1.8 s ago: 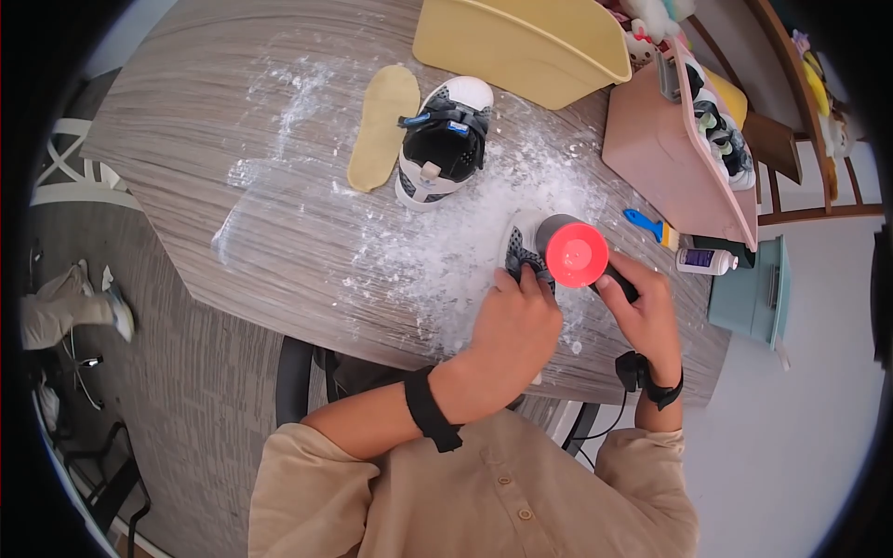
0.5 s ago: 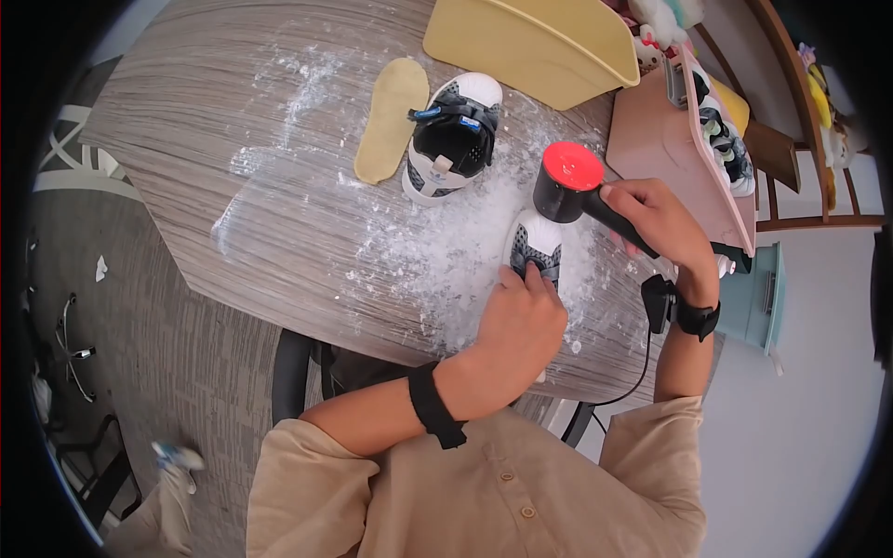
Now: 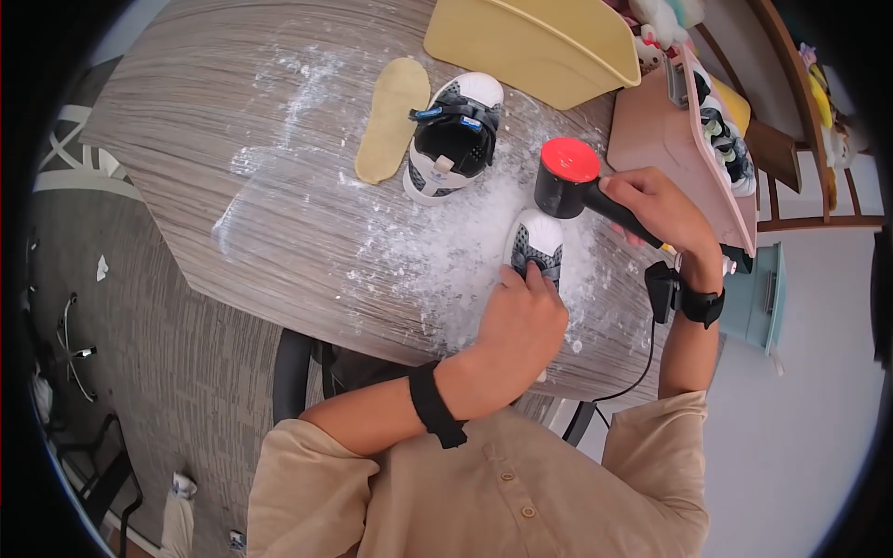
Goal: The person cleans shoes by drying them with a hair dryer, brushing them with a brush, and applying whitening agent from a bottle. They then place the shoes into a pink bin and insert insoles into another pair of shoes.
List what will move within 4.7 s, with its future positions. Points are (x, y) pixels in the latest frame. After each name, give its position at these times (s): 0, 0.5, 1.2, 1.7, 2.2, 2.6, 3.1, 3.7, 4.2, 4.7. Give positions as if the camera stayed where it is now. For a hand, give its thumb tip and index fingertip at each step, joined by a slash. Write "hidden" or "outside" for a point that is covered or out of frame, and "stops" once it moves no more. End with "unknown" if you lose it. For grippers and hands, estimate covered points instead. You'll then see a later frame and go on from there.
black and red hair dryer: (575, 184) (570, 183) (562, 186) (573, 193) (581, 219) (580, 239) (577, 247) (583, 233) (579, 235) (559, 185)
right hand: (605, 183)/(611, 214) (600, 179)/(609, 214) (594, 182)/(603, 213) (606, 202)/(603, 224) (609, 243)/(602, 224) (605, 265)/(602, 243) (600, 275)/(597, 254) (601, 262)/(598, 242) (602, 263)/(599, 244) (594, 185)/(594, 203)

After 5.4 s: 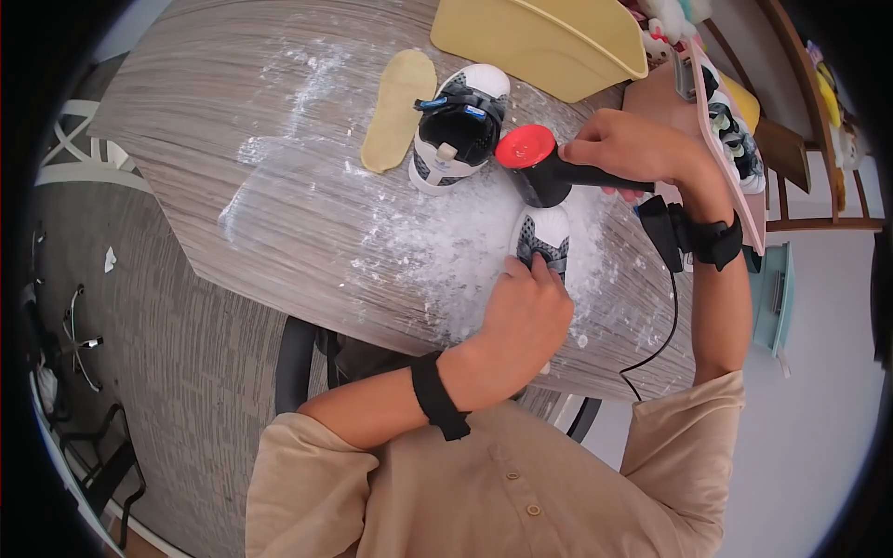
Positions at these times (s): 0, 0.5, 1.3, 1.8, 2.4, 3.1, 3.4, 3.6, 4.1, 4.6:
black and red hair dryer: (543, 167) (550, 169) (561, 176) (555, 174) (578, 186) (578, 203) (578, 232) (581, 236) (589, 226) (623, 206)
right hand: (567, 150)/(597, 178) (575, 153)/(608, 180) (590, 160)/(618, 189) (587, 165)/(614, 192) (611, 188)/(613, 211) (613, 226)/(608, 216) (611, 254)/(606, 233) (608, 261)/(605, 237) (619, 251)/(612, 235) (651, 224)/(632, 240)

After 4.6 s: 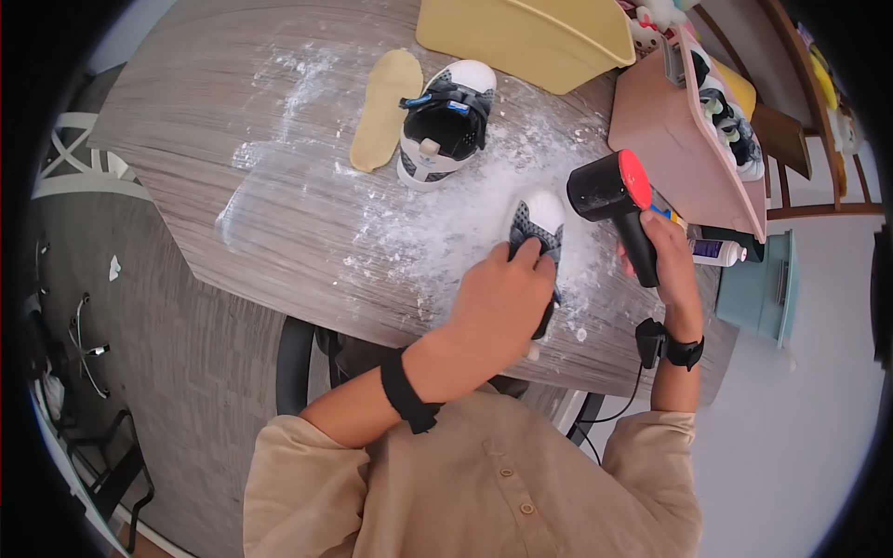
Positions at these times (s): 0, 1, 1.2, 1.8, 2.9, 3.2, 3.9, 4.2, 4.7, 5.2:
black and red hair dryer: (615, 195) (611, 240) (594, 242) (581, 249) (577, 273) (579, 274) (574, 275) (569, 271) (564, 271) (559, 275)
black and white sneaker: (534, 251) (502, 240) (505, 242) (495, 247) (489, 258) stops
left hand: (525, 298)/(536, 270) (499, 278)/(516, 260) (487, 278)/(529, 261) (472, 292)/(509, 278) (464, 301)/(470, 290) (457, 307)/(463, 294) (458, 308)/(460, 295) (456, 313)/(459, 295) (464, 308)/(466, 293) (464, 310)/(464, 293)
right hand: (645, 213)/(626, 229) (641, 250)/(620, 259) (627, 253)/(605, 262) (612, 256)/(588, 261) (606, 283)/(585, 278) (607, 284)/(585, 283) (605, 281)/(583, 275) (602, 279)/(582, 274) (597, 278)/(579, 267) (595, 280)/(576, 263)

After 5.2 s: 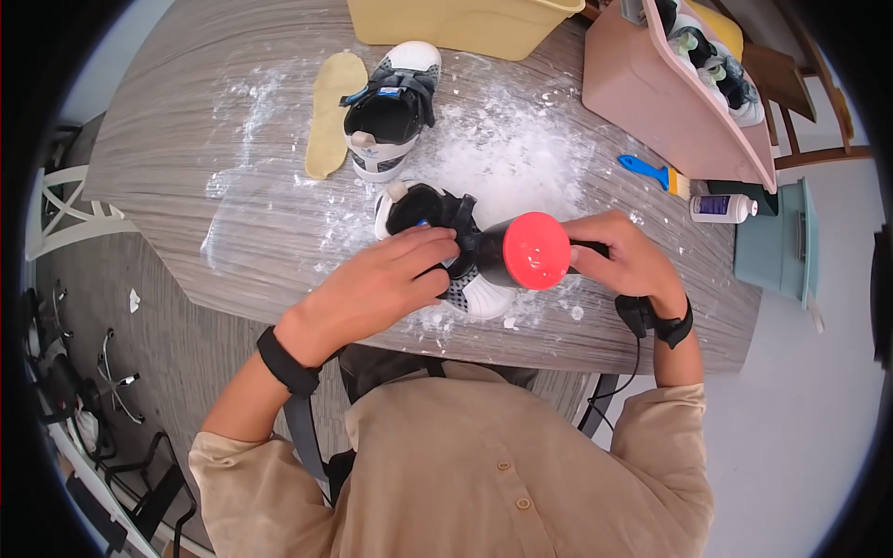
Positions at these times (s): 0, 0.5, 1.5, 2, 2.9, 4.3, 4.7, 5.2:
black and red hair dryer: (527, 252) (531, 253) (545, 257) (542, 247) (554, 261) (582, 278) (588, 295) (588, 287)
black and white sneaker: (444, 244) (444, 246) (442, 246) (445, 246) (444, 246) (461, 243) (472, 244) (473, 240)
left hand: (431, 302)/(425, 285) (430, 300)/(435, 281) (433, 304)/(430, 285) (433, 300)/(434, 284) (430, 300)/(429, 286) (474, 296)/(461, 236) (494, 296)/(478, 237) (495, 290)/(482, 233)
right hand: (568, 254)/(547, 237) (570, 256)/(550, 241) (578, 258)/(560, 253) (574, 251)/(557, 245) (588, 267)/(573, 259) (614, 301)/(587, 295) (616, 318)/(594, 303) (619, 307)/(595, 307)

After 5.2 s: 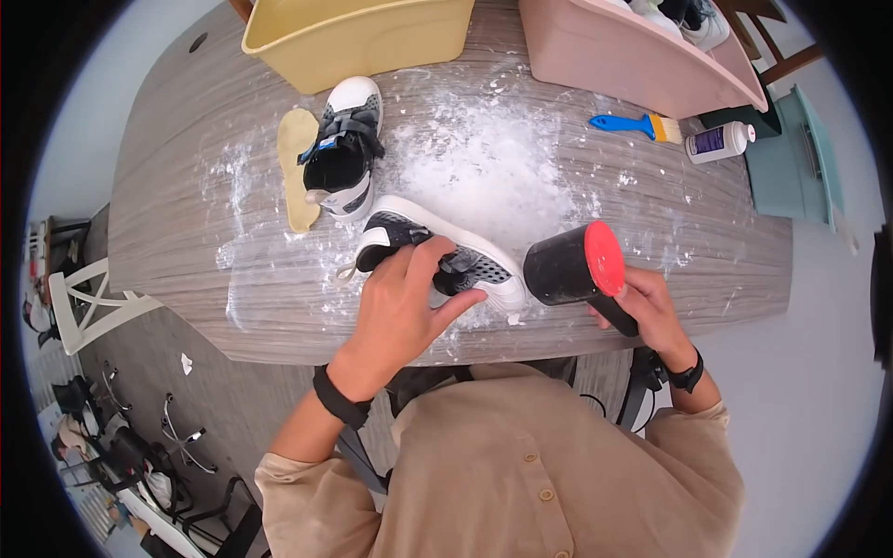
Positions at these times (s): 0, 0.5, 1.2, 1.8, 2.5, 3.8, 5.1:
black and red hair dryer: (576, 269) (577, 272) (569, 256) (564, 247) (566, 244) (576, 242) (574, 229)
left hand: (477, 296)/(446, 247) (476, 298)/(446, 250) (476, 296)/(446, 256) (474, 294)/(443, 260) (476, 290)/(444, 252) (458, 291)/(461, 232) (459, 287)/(463, 230)
right hand: (612, 284)/(590, 289) (610, 285)/(589, 284) (608, 273)/(586, 270) (603, 268)/(582, 258) (604, 262)/(585, 265) (611, 269)/(589, 265) (610, 245)/(589, 237)

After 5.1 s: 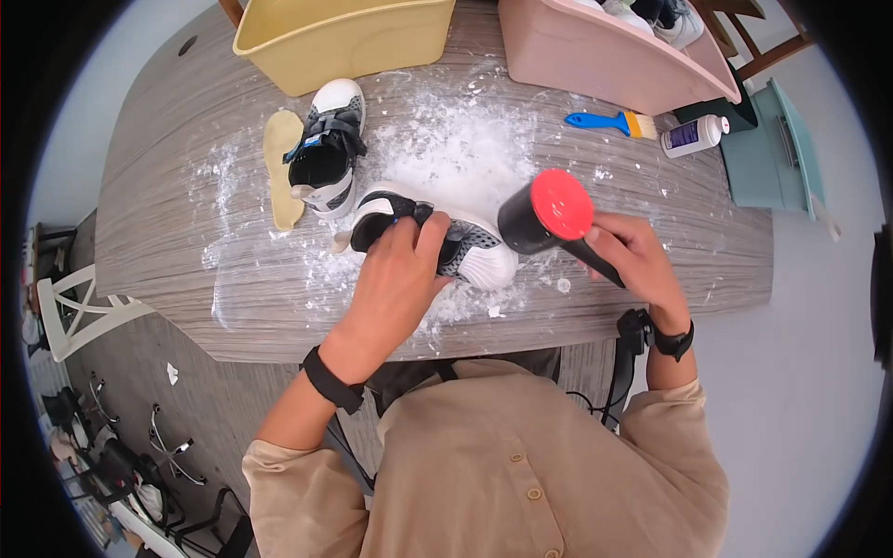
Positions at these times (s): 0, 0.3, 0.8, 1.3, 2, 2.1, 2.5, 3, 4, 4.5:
black and red hair dryer: (550, 219) (523, 192) (538, 206) (571, 253) (585, 232) (583, 230) (579, 215) (576, 189) (567, 185) (565, 185)
black and white sneaker: (433, 237) (435, 239) (436, 239) (433, 234) (434, 237) (431, 236) (433, 243) (431, 235) (428, 226) (420, 223)
left hand: (440, 280)/(442, 222) (440, 278)/(443, 221) (440, 279)/(443, 222) (448, 273)/(435, 212) (469, 281)/(430, 218) (468, 279)/(427, 216) (466, 282)/(428, 223) (465, 279)/(428, 215) (450, 273)/(436, 214) (443, 270)/(430, 210)
right hand: (585, 232)/(565, 227) (564, 197)/(546, 205) (576, 216)/(559, 219) (602, 275)/(582, 263) (614, 259)/(587, 253) (613, 257)/(586, 252) (614, 241)/(587, 245) (616, 212)/(584, 209) (612, 205)/(586, 220) (608, 206)/(580, 212)

